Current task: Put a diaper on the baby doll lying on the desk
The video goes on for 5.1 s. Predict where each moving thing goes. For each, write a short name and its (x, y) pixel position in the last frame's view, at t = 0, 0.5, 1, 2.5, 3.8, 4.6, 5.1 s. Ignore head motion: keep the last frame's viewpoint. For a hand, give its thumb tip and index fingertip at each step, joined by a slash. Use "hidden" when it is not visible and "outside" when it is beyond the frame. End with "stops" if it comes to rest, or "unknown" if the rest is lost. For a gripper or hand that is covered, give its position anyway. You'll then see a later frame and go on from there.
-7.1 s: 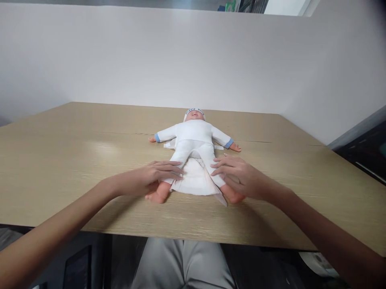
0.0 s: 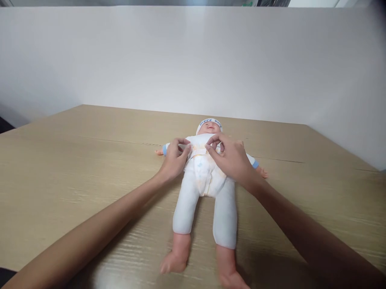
baby doll in white outfit: (208, 164) (210, 162) (210, 161) (211, 163) (207, 163) hidden outside
white diaper with orange print: (206, 172) (211, 174) (210, 172) (210, 175) (207, 174) hidden outside
left hand: (192, 146)/(190, 146) (205, 204)/(193, 202) (206, 191)/(199, 195) (201, 180)/(203, 180) (184, 152)/(180, 141) outside unknown
right hand: (207, 148)/(209, 150) (224, 208)/(224, 207) (216, 201)/(216, 198) (218, 187)/(218, 191) (234, 158)/(238, 146) (347, 277)/(310, 231) outside

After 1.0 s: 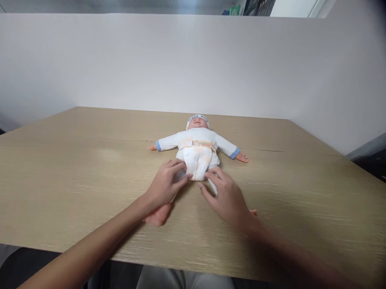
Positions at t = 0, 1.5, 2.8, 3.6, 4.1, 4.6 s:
baby doll in white outfit: (197, 152) (197, 152) (197, 156) outside outside outside
white diaper with orange print: (197, 160) (197, 163) (197, 165) outside outside outside
left hand: (193, 175)/(188, 179) (189, 166)/(191, 167) (176, 146)/(173, 137) outside/(159, 256) unknown
right hand: (203, 184)/(202, 182) (203, 172)/(204, 176) (221, 150)/(224, 140) (283, 217)/(265, 193) outside outside

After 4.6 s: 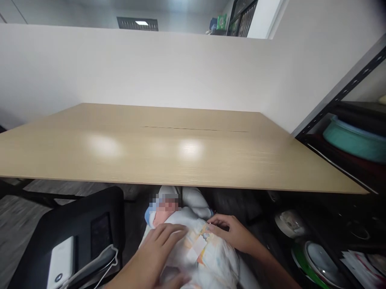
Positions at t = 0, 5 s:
right hand: (208, 226)/(206, 227) (233, 222)/(220, 203)

